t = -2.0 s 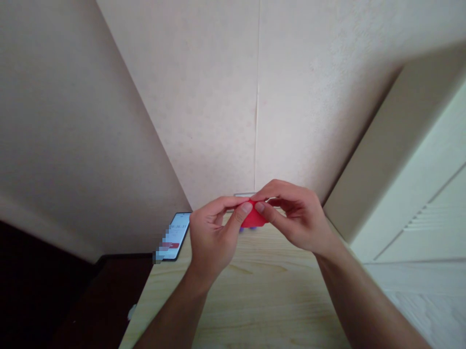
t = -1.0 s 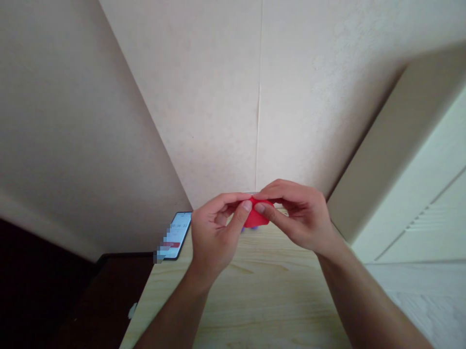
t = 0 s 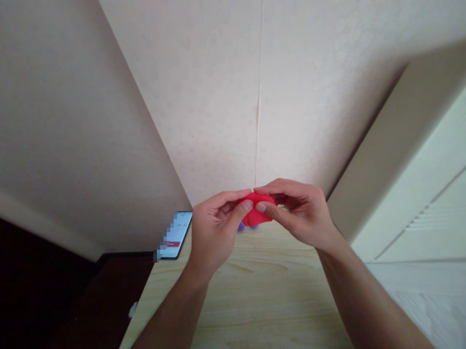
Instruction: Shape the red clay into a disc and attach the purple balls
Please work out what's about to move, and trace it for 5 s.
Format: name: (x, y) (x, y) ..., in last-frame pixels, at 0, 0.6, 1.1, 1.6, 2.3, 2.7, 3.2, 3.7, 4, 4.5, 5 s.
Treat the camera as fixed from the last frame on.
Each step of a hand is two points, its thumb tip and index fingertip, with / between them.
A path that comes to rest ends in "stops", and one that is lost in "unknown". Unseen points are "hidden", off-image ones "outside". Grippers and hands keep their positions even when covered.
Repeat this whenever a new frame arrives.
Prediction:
red clay disc: (258, 209) (254, 199) (255, 210) (256, 210) (255, 210) (255, 206) (253, 210) (251, 214) (254, 206) (250, 214) (246, 210)
left hand: (254, 201)/(253, 192) (249, 198)/(246, 185) (255, 200)/(248, 187) (255, 203)/(252, 192) (249, 199)/(249, 190) (250, 196)/(251, 189) (249, 196)/(251, 188) (246, 197)/(247, 187) (253, 199)/(250, 188) (254, 201)/(242, 190) (246, 195)/(232, 185)
right hand: (258, 207)/(254, 195) (261, 198)/(259, 182) (261, 202)/(251, 194) (261, 204)/(251, 195) (261, 205)/(252, 195) (262, 201)/(253, 191) (259, 209)/(249, 198) (255, 213)/(246, 206) (261, 201)/(255, 184) (256, 209)/(250, 201) (256, 207)/(252, 193)

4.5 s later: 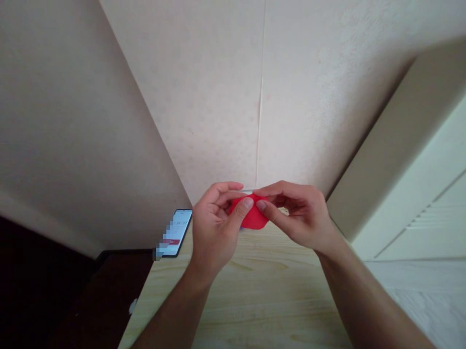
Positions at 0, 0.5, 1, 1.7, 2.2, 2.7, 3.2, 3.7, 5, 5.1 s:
red clay disc: (251, 212) (247, 209) (246, 204) (243, 207) (248, 199) (249, 202) (253, 209) (257, 218) (254, 215) (250, 215)
left hand: (255, 199)/(243, 188) (247, 193)/(232, 183) (254, 197)/(239, 186) (242, 191)/(227, 181) (248, 193)/(252, 192) (252, 193)/(255, 196) (257, 199)/(257, 206) (265, 209)/(263, 212) (257, 197)/(262, 210) (253, 194)/(258, 209)
right hand: (258, 207)/(251, 199) (258, 205)/(254, 191) (256, 194)/(257, 199) (250, 219)/(243, 196) (253, 209)/(250, 188) (254, 209)/(246, 189) (256, 212)/(249, 190) (261, 205)/(246, 200) (258, 195)/(258, 202) (257, 198)/(257, 202)

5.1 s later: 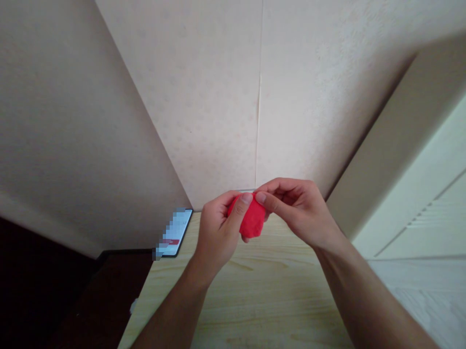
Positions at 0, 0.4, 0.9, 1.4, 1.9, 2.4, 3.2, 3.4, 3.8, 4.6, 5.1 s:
red clay disc: (249, 214) (248, 216) (250, 202) (248, 201) (254, 243) (253, 259) (255, 270) (257, 275) (257, 270) (259, 291) (260, 298)
left hand: (252, 194)/(257, 208) (251, 194)/(255, 208) (248, 192)/(256, 196) (254, 193)/(256, 196) (261, 243)/(258, 238) (256, 258)/(257, 257) (254, 264)/(253, 255) (256, 266)/(257, 252) (263, 271)/(265, 274) (265, 281)/(263, 287) (272, 301)/(270, 288)
right hand: (256, 197)/(256, 201) (253, 201)/(252, 203) (259, 187)/(261, 195) (251, 194)/(253, 198) (261, 242)/(265, 242) (261, 258)/(265, 263) (259, 271)/(255, 255) (258, 272)/(252, 254) (259, 268)/(252, 251) (251, 336)/(244, 258) (253, 335)/(242, 281)

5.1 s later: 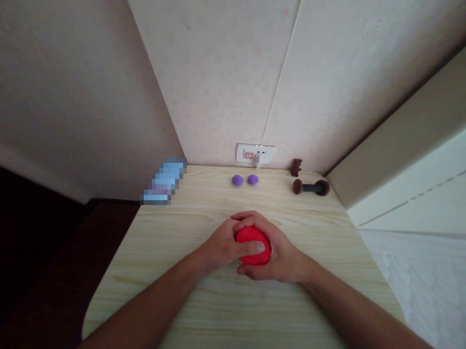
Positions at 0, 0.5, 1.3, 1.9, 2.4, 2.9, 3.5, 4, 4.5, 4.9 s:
red clay disc: (253, 245) (255, 235) (259, 235) (255, 242) (255, 248) (256, 237) (256, 240) (257, 243) (259, 230) (259, 236)
left hand: (266, 249)/(263, 239) (267, 235)/(261, 243) (270, 252)/(259, 249) (266, 237)/(264, 248) (268, 243)/(269, 242) (269, 242)/(264, 243) (271, 245)/(259, 252) (270, 246)/(266, 247) (271, 245)/(263, 238) (271, 253)/(259, 249)
right hand: (242, 274)/(236, 229) (245, 262)/(244, 216) (246, 269)/(244, 212) (248, 291)/(240, 214) (237, 286)/(230, 221) (240, 261)/(240, 216) (241, 264)/(238, 223) (244, 279)/(240, 222) (245, 248)/(249, 216) (248, 263)/(247, 220)

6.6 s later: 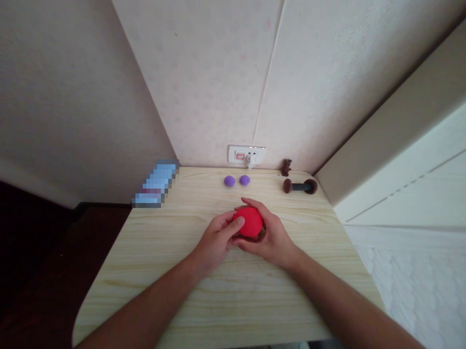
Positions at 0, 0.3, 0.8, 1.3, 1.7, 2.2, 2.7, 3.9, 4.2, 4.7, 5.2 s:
red clay disc: (248, 222) (247, 235) (247, 225) (246, 238) (244, 233) (244, 237) (247, 235) (247, 237) (248, 239) (248, 241) (249, 225)
left hand: (248, 219)/(251, 217) (249, 226)/(251, 221) (255, 228)/(254, 222) (252, 239)/(252, 237) (260, 242)/(253, 233) (254, 238)/(253, 240) (257, 230)/(254, 238) (255, 230)/(249, 246) (256, 234)/(256, 245) (257, 235)/(258, 243) (253, 226)/(254, 229)
right hand: (236, 243)/(241, 203) (233, 259)/(236, 216) (233, 245)/(240, 209) (233, 271)/(230, 218) (233, 264)/(232, 216) (232, 270)/(227, 217) (238, 267)/(243, 226) (237, 271)/(228, 216) (242, 274)/(228, 216) (239, 277)/(226, 217) (239, 253)/(238, 210)

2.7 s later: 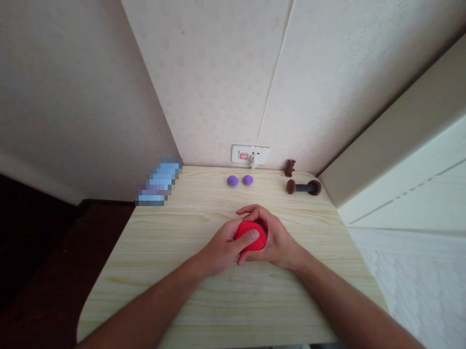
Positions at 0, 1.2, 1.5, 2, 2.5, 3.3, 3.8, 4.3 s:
red clay disc: (250, 236) (250, 237) (252, 240) (251, 241) (252, 225) (255, 226) (256, 231) (247, 220)
left hand: (261, 231)/(258, 238) (258, 231)/(253, 246) (259, 234)/(260, 246) (261, 236)/(261, 243) (257, 226)/(257, 230) (259, 227)/(259, 227) (263, 234)/(260, 239) (253, 221)/(254, 218)
right hand: (241, 268)/(247, 227) (241, 271)/(231, 216) (245, 275)/(232, 216) (242, 277)/(230, 217) (242, 253)/(242, 210) (244, 246)/(244, 213) (244, 248)/(241, 221) (243, 240)/(246, 203)

